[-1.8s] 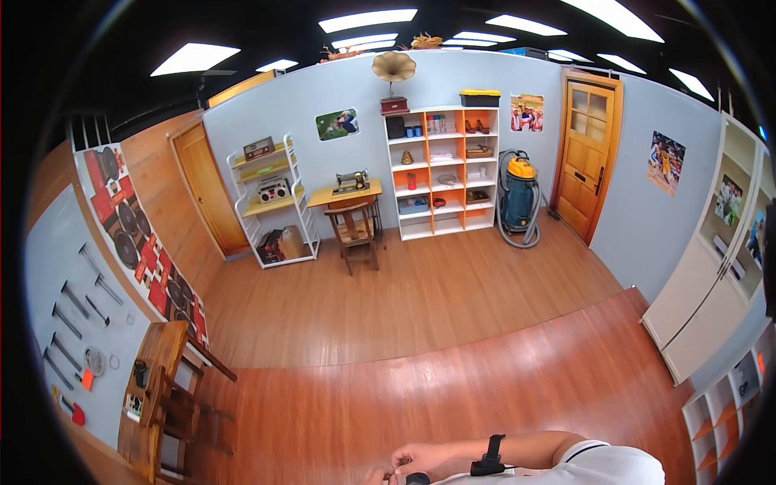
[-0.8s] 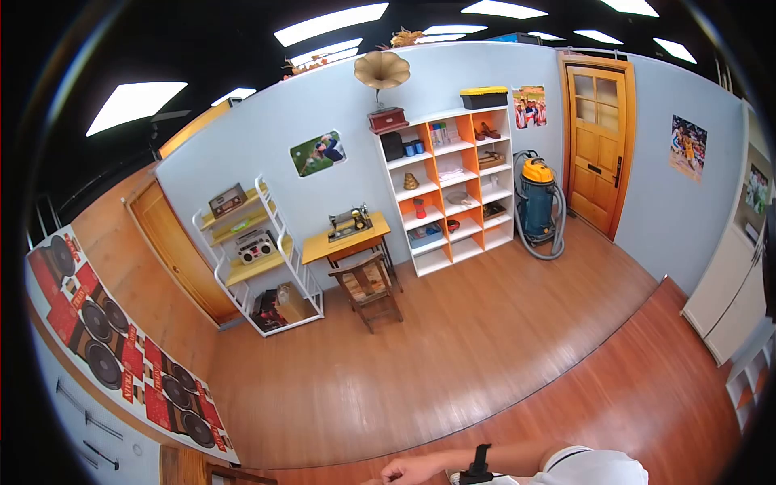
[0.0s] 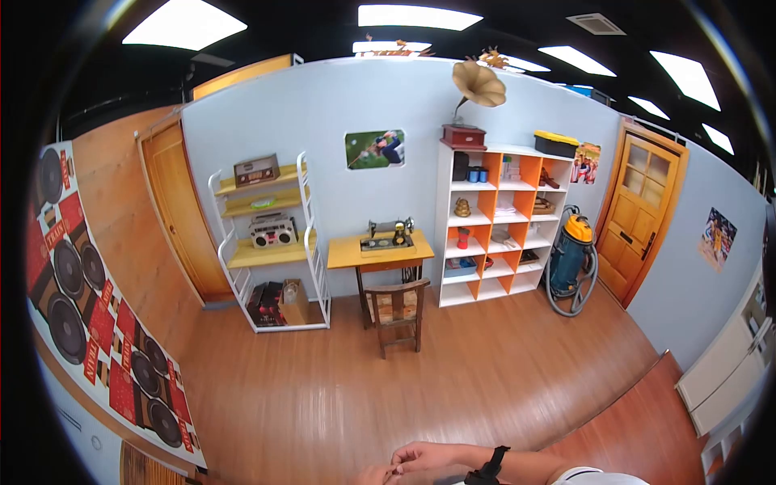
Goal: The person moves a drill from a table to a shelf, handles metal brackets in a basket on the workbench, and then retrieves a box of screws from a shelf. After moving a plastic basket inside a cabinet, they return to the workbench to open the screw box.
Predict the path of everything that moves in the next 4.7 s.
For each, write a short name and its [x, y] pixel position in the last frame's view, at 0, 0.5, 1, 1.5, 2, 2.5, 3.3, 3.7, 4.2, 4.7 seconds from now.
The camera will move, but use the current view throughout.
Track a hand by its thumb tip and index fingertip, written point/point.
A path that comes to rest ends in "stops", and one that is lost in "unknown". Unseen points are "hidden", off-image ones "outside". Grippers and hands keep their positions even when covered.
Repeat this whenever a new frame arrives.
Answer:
left hand: [397, 476]/[396, 468] [339, 423]/[338, 420] [322, 351]/[321, 350] [299, 310]/[298, 309] [277, 281]/[277, 281] [278, 252]/[276, 251] [270, 243]/[270, 242] [265, 244]/[266, 244] [258, 265]/[258, 265] [264, 280]/[266, 281]
right hand: [398, 470]/[399, 474] [345, 420]/[345, 423] [328, 359]/[327, 362] [304, 313]/[301, 317] [288, 289]/[283, 291] [280, 260]/[276, 261] [274, 245]/[274, 247] [269, 246]/[268, 249] [268, 250]/[267, 253] unknown

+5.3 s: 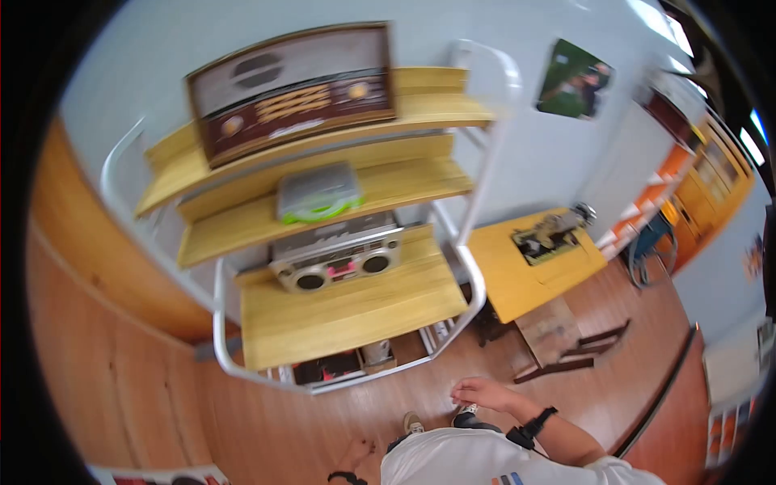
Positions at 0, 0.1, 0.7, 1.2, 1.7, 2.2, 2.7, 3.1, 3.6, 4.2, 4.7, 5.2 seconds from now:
clear screw box with green handle: [319, 193] [319, 193] [319, 193] [319, 193] [322, 194] [400, 296] [506, 463] outside outside outside hidden hidden
left hand: [371, 439]/[374, 442] [373, 439]/[375, 443] [367, 413]/[366, 416] [286, 255]/[282, 254] [297, 200]/[285, 204] [361, 302]/[371, 289] [481, 453]/[489, 446] outside outside outside unknown
right hand: [458, 393]/[454, 397] [457, 392]/[455, 396] [499, 394]/[494, 398] [435, 265]/[431, 267] [352, 187]/[369, 191] [432, 311]/[441, 299] outside/[511, 484] outside outside outside unknown

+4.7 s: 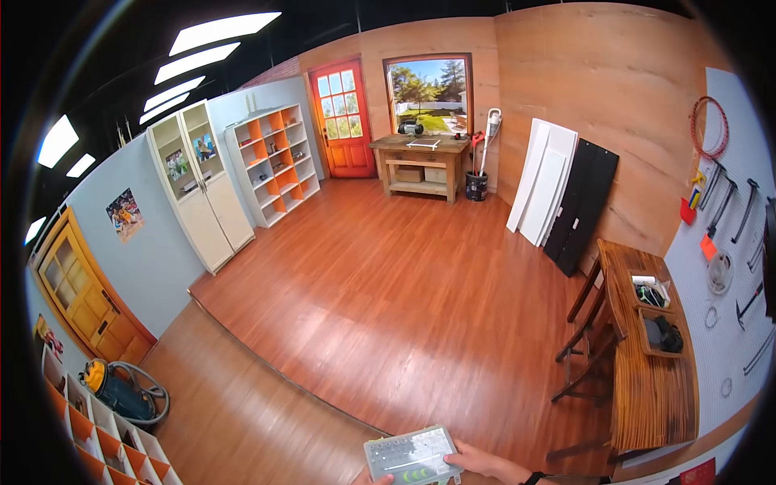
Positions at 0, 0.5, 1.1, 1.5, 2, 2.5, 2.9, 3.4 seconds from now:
clear screw box with green handle: [412, 458] [388, 365] [376, 259] [399, 209] [392, 188] [383, 161] [378, 160] [391, 146]
left hand: [388, 480]/[388, 465] [365, 372]/[369, 365] [353, 249]/[359, 250] [384, 200]/[387, 206] [379, 175]/[382, 181] [373, 158]/[375, 162] [368, 157]/[369, 162] [383, 144]/[382, 148]
right hand: [442, 460]/[435, 447] [412, 364]/[408, 360] [398, 256]/[396, 256] [417, 203]/[415, 207] [410, 188]/[408, 190] [392, 154]/[392, 158] [387, 150]/[388, 156] [398, 137]/[400, 143]

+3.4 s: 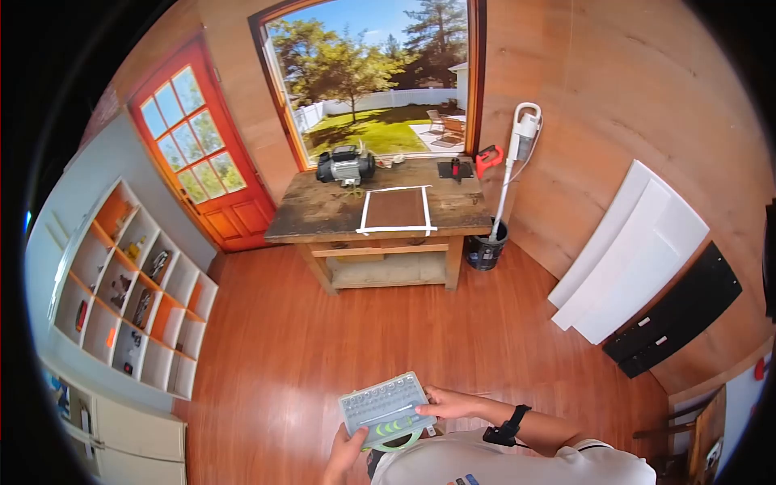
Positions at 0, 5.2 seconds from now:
left hand: [363, 427]/[360, 420] outside
right hand: [416, 409]/[418, 399] [99, 443]/[98, 440]

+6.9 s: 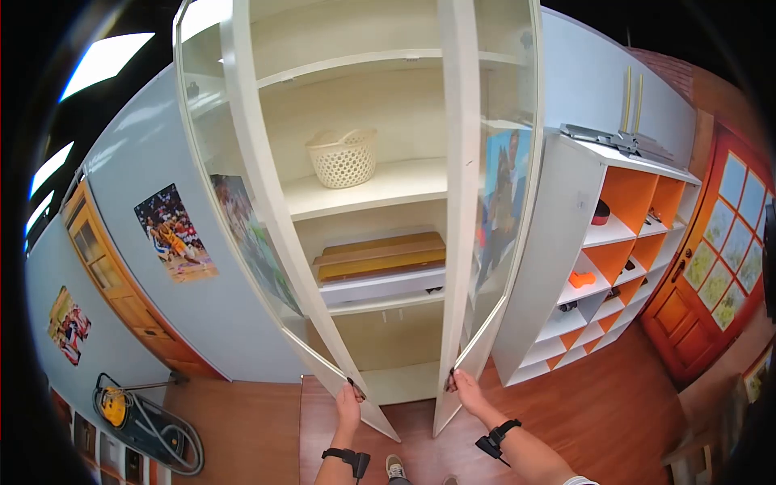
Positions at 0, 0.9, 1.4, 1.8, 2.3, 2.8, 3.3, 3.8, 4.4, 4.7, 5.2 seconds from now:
cream glass cabinet door with soccer poster: [285, 273] [217, 330] [212, 326] [209, 324] [212, 324] [213, 325] [213, 328] [213, 331] stops
cream glass cabinet door with fishing poster: [487, 255] [565, 299] [560, 293] [562, 293] [564, 297] [575, 293] stops
left hand: [344, 382]/[356, 394] [248, 416]/[255, 421] [242, 414]/[249, 414] [238, 413]/[247, 414] [237, 412]/[243, 412] [237, 413]/[246, 420] [235, 413]/[242, 418] [236, 417]/[240, 411] [236, 416]/[240, 410] [238, 416]/[242, 413] [243, 417]/[249, 417]
right hand: [456, 370]/[451, 383] [562, 374]/[550, 377] [555, 375]/[544, 383] [556, 375]/[547, 382] [558, 378]/[547, 381] [471, 415]/[468, 422] [384, 320]/[381, 326] [383, 320]/[378, 322] [386, 322]/[378, 324] [409, 329]/[401, 335] [384, 298]/[383, 299]

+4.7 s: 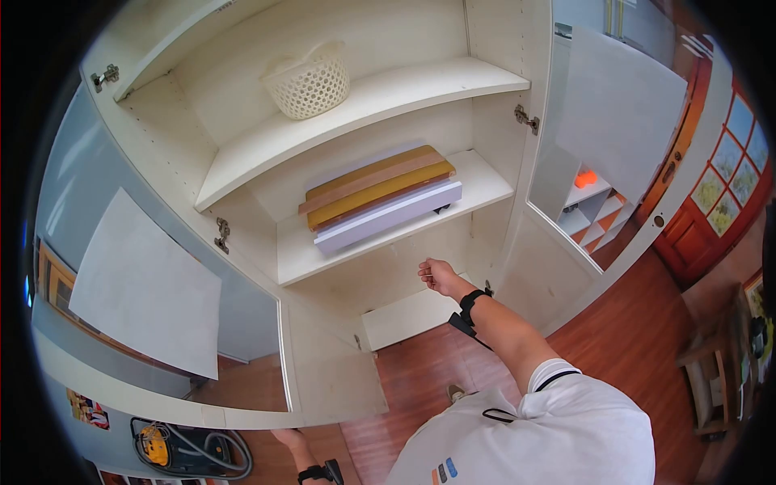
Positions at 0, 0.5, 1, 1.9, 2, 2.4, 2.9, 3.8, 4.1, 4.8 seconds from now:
cream glass cabinet door with soccer poster: [211, 333] [211, 338] [204, 332] [191, 336] [195, 336] [188, 342] [189, 341] [195, 325] [212, 314] [226, 314]
cream perforated plastic basket: [308, 84] [308, 84] [308, 84] [305, 85] [306, 84] [329, 75] [334, 74] stops
left hand: [272, 416]/[275, 410] [279, 416]/[284, 413] [280, 415]/[289, 414] [281, 416]/[295, 411] [281, 417]/[296, 411] [291, 406]/[299, 398] [297, 399]/[307, 391] [295, 410]/[309, 404] [303, 409]/[315, 405] [312, 408]/[323, 399]
right hand: [426, 258]/[419, 267] [393, 230]/[392, 232] [402, 252]/[401, 253] [273, 86]/[275, 65] [285, 88]/[286, 70] [344, 66]/[336, 55] [351, 55]/[344, 51] [450, 156]/[447, 137] [543, 293]/[543, 290] [649, 236]/[633, 230]

